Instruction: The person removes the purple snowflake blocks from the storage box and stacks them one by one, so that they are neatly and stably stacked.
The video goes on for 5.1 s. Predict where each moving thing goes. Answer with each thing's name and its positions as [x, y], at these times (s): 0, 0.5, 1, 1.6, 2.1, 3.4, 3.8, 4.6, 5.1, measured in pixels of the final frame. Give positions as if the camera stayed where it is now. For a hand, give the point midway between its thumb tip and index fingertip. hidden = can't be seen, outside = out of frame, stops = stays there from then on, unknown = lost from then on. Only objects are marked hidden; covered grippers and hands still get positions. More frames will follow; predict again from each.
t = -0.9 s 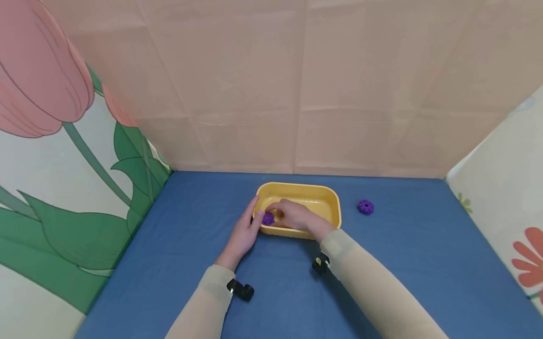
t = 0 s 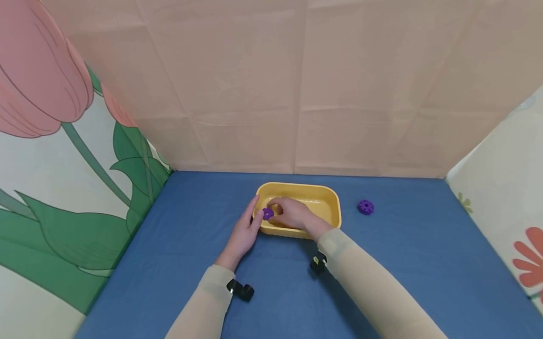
purple snowflake block: [267, 214] [267, 214] [270, 211] [284, 203] [294, 202] [355, 196] [364, 199] stops
right hand: [278, 213] [277, 216] [280, 213] [294, 204] [305, 203] [367, 198] [375, 199] stops

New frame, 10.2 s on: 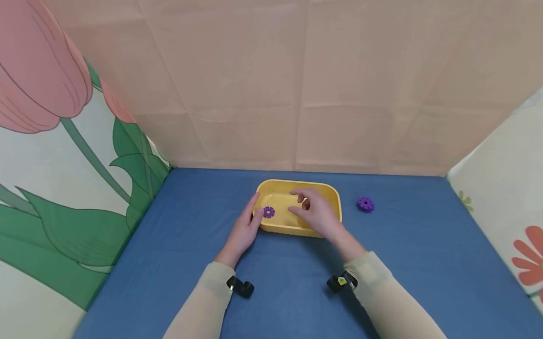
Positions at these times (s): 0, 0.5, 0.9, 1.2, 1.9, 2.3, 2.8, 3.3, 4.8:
right hand: [299, 201] [290, 201] [286, 206] [285, 209] [282, 214] stops

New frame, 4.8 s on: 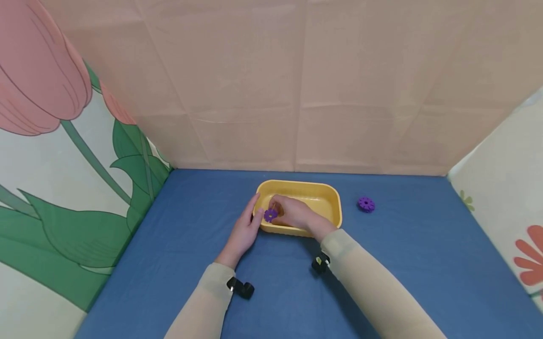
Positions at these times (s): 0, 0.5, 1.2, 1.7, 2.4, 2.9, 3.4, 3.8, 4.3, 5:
purple snowflake block: [271, 215] [271, 214] [272, 213] [272, 208] [288, 202] [300, 201] [321, 198] [341, 191] [364, 193] [368, 199]
right hand: [280, 215] [279, 215] [282, 212] [282, 209] [299, 203] [313, 202] [334, 201] [355, 194] [378, 195] [381, 201]

